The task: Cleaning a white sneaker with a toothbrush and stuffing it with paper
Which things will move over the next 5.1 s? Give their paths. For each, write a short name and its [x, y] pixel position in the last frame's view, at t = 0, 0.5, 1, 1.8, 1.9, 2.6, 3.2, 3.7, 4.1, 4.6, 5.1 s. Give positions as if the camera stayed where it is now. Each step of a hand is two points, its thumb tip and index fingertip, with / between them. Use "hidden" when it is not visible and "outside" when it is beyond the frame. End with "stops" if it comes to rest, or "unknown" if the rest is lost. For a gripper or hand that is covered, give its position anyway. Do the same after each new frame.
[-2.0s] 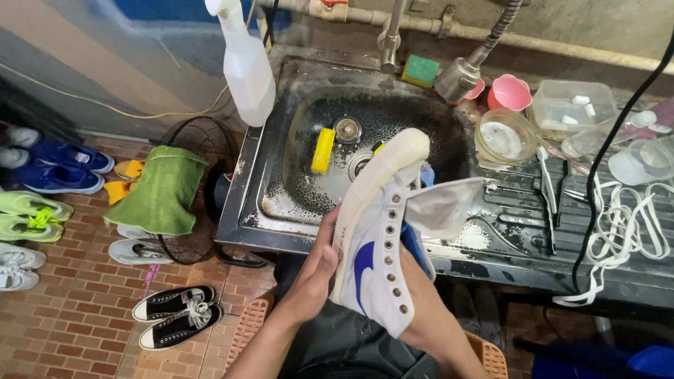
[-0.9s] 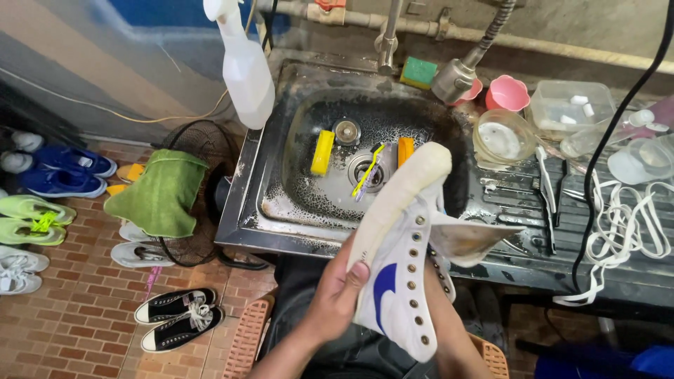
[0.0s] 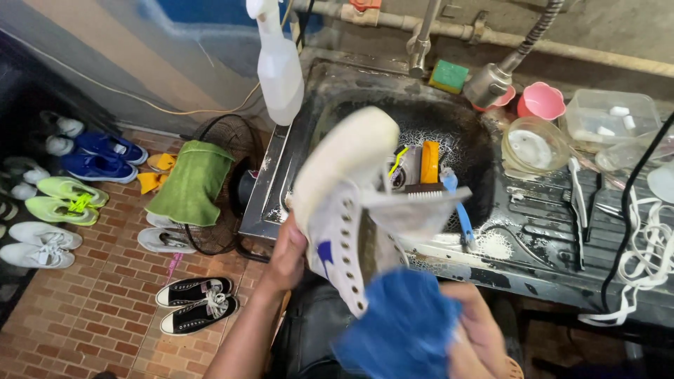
white high-top sneaker with blue swoosh: [345, 205] [387, 247] [387, 234] [358, 220] [373, 224] [409, 245] [295, 200] [370, 229] [371, 225] [305, 215] [356, 221]
blue cloth: [398, 324] [385, 322] [381, 343] [389, 305] [378, 288] [354, 311] [513, 325] [365, 339] [399, 338] [573, 303] [556, 251]
left hand: [296, 231]/[324, 197] [323, 264]/[352, 217] [328, 253]/[351, 206] [310, 238]/[338, 219] [322, 245]/[352, 210] [375, 247]/[392, 206] [245, 213]/[287, 192] [321, 246]/[338, 208] [319, 237]/[338, 208] [259, 224]/[297, 199] [321, 242]/[327, 202]
right hand: [446, 322]/[435, 300] [390, 298]/[378, 280] [366, 308]/[357, 295] [410, 298]/[394, 277] [387, 288]/[377, 261] [344, 323]/[349, 285] [525, 338]/[511, 305] [340, 341]/[339, 278] [379, 328]/[368, 296] [599, 276]/[602, 273] [388, 285]/[399, 262]

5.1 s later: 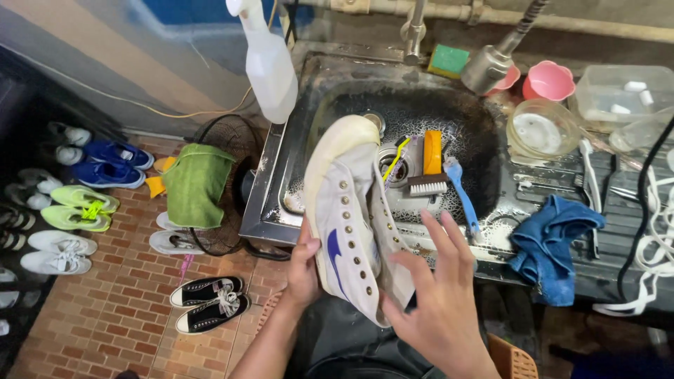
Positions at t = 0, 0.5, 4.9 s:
white high-top sneaker with blue swoosh: [353, 219] [377, 265] [340, 250]
left hand: [317, 243]/[323, 201] [336, 265]/[346, 223] [312, 278]/[322, 256]
right hand: [385, 285]/[395, 262] [469, 269]/[464, 285] outside

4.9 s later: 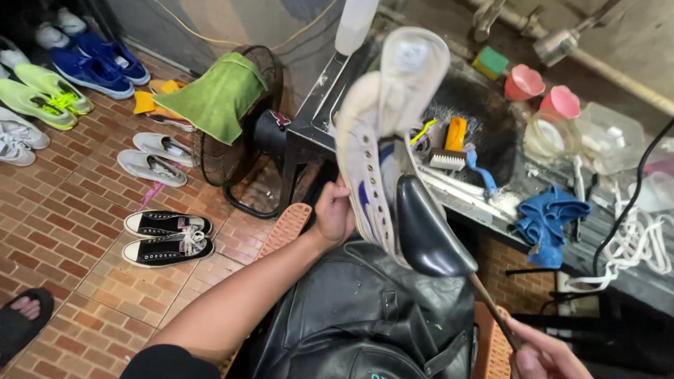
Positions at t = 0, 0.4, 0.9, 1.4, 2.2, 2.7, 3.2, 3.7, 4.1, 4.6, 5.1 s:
white high-top sneaker with blue swoosh: [381, 163] [391, 175] [400, 185] [396, 186] [406, 206] [414, 221] [417, 220] [424, 220] [413, 202] [429, 233] [449, 233]
black shoe tree with spring handle: [453, 253] [425, 229] [421, 238] [420, 242] [453, 225] [456, 274] [429, 299] [419, 297] hidden hidden hidden
left hand: [342, 187]/[360, 167] [346, 193]/[363, 163] [360, 180]/[394, 170] [356, 175]/[385, 163] [368, 192]/[393, 186] [385, 209]/[407, 207] [382, 208]/[408, 207] [384, 211]/[410, 210] [370, 190]/[392, 203] [398, 204]/[421, 195] [418, 261]/[432, 214]
right hand: [517, 351]/[508, 314] [458, 309]/[450, 284] [431, 273]/[430, 250] [427, 328]/[396, 306] [437, 289]/[434, 275] [409, 291]/[414, 286] [413, 290]/[412, 277] [415, 309]/[418, 300] [400, 321]/[414, 301] [423, 290]/[461, 246] [455, 271]/[460, 248]

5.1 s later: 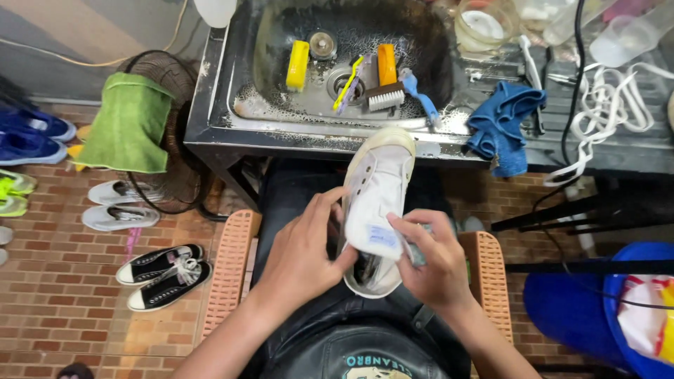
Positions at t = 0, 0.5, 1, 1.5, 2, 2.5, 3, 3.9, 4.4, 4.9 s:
white high-top sneaker with blue swoosh: [377, 208] [358, 229] [352, 225] [365, 228] [365, 227] [369, 233] [367, 231] [387, 208] [377, 209] [378, 212]
left hand: [351, 249]/[351, 196] [332, 253]/[342, 239] [327, 259]/[331, 255] [333, 268]/[358, 250] [349, 274]/[361, 276] [362, 286]/[374, 279] [356, 293]/[368, 253] [381, 242]/[388, 206] [359, 211]/[360, 180] [361, 227]/[355, 218]
right hand: [398, 242]/[393, 219] [386, 261]/[370, 255] [382, 251]/[372, 242] [419, 244]/[397, 222] [391, 193]/[373, 188] [392, 239]/[386, 195] [389, 247]/[391, 252] [409, 219]/[400, 221] [400, 224]/[406, 213] [403, 234]/[398, 212]

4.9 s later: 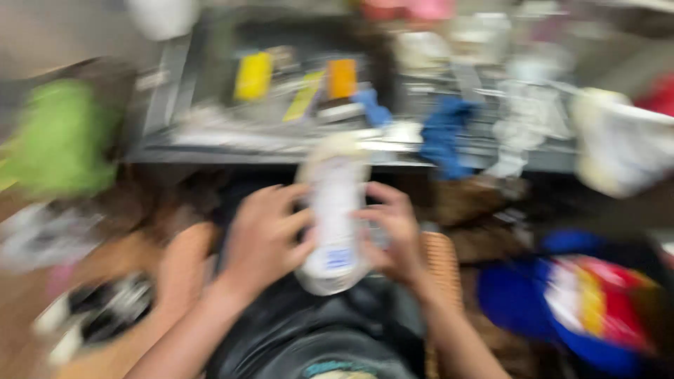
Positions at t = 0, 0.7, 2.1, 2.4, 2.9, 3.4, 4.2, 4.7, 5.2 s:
white high-top sneaker with blue swoosh: [334, 216] [344, 210] [331, 216] [331, 212] [329, 215] [318, 222] stops
white tissue paper sheet: hidden hidden [418, 216] [394, 218] [400, 213] [444, 263] [368, 253] [364, 255] [363, 262]
left hand: [317, 232]/[311, 223] [290, 228]/[291, 226] [315, 278]/[311, 197] [319, 273]/[306, 193] [322, 280]/[319, 256] [300, 217]/[284, 205] [300, 217]/[315, 188] [299, 229]/[318, 210] [295, 261]/[322, 230]
right hand: [359, 236]/[352, 215] [566, 305]/[539, 292] [400, 211]/[400, 207] [387, 223]/[382, 213] [391, 225]/[394, 210] [477, 272]/[455, 238] [378, 226]/[340, 189] [377, 246]/[339, 217] [377, 268]/[339, 250]

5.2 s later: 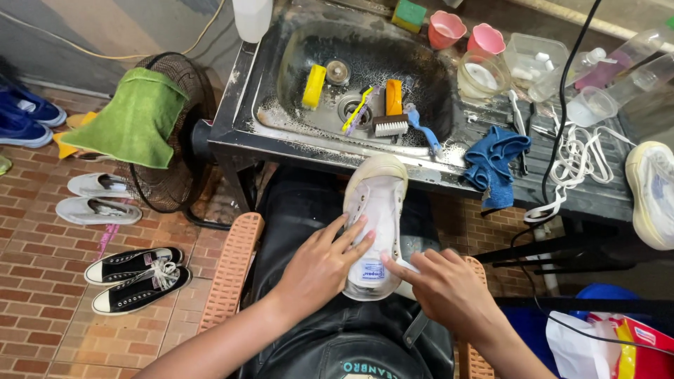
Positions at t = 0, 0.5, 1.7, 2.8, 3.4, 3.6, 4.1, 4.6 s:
white high-top sneaker with blue swoosh: [375, 226] [385, 224] [391, 216] stops
white tissue paper sheet: [405, 272] [448, 285] [375, 244] [426, 254] [400, 257] [387, 247] [379, 242] [370, 243]
left hand: [342, 260]/[373, 234] [376, 261]/[392, 227] [358, 230]/[368, 224] [368, 253]/[364, 243] [346, 234]/[357, 226] [347, 223]/[356, 218] [336, 211]/[345, 208] [337, 212]/[349, 209]
right hand: [418, 279]/[384, 257] [483, 281]/[461, 238] [421, 257]/[409, 249] [449, 278]/[458, 240] [462, 260]/[464, 251] [441, 252]/[437, 226] [431, 251]/[441, 247] [429, 243]/[419, 226]

